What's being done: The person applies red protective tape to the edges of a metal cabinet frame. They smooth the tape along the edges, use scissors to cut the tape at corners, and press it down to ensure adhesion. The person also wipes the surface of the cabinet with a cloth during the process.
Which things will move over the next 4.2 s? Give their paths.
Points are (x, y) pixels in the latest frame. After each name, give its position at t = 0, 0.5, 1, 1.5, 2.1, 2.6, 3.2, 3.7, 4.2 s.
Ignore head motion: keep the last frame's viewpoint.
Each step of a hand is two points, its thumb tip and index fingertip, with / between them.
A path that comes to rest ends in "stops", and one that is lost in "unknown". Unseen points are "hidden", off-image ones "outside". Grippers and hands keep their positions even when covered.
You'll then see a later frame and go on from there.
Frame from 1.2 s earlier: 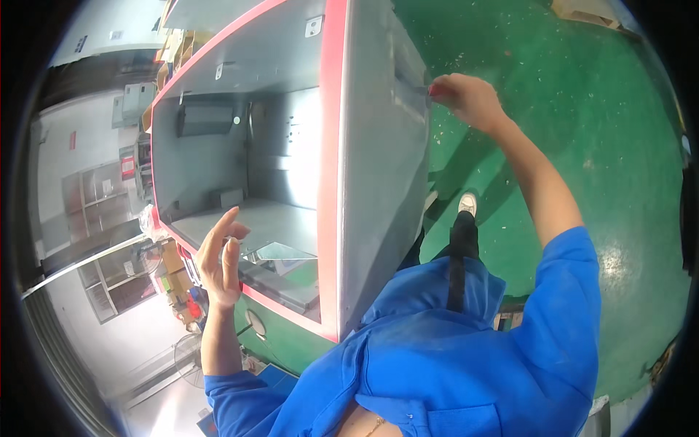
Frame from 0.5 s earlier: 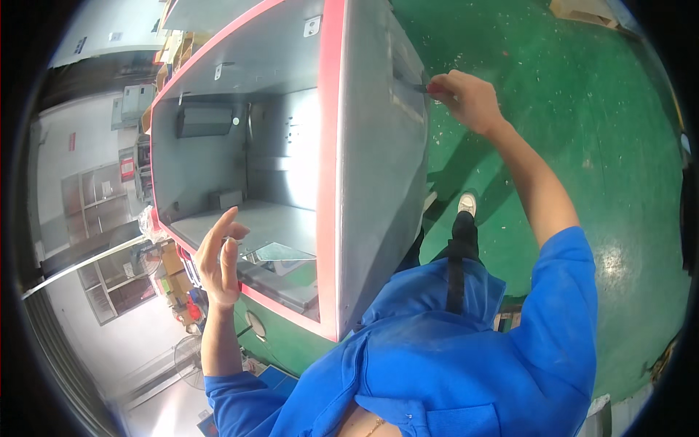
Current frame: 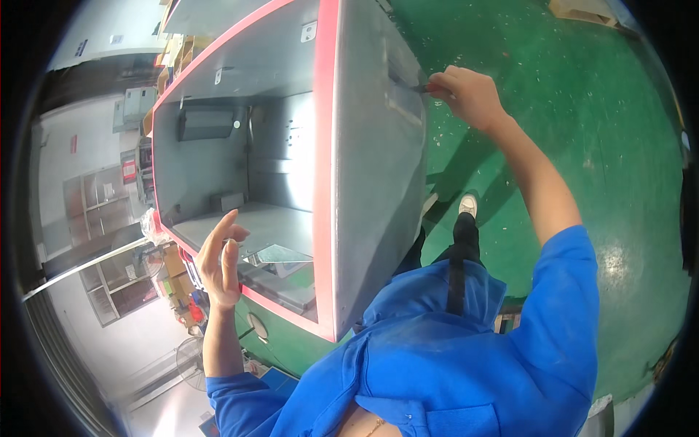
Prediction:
small red scraper: (429, 88) (432, 79) (435, 80) (443, 96) (426, 83) (426, 84) (432, 82) (425, 86) (427, 94)
right hand: (439, 91)/(435, 83) (441, 85)/(438, 76) (416, 91)/(428, 79) (436, 101)/(442, 92) (426, 92)/(435, 87) (425, 93)/(434, 88) (425, 89)/(438, 82) (406, 68)/(391, 74) (411, 94)/(397, 82)

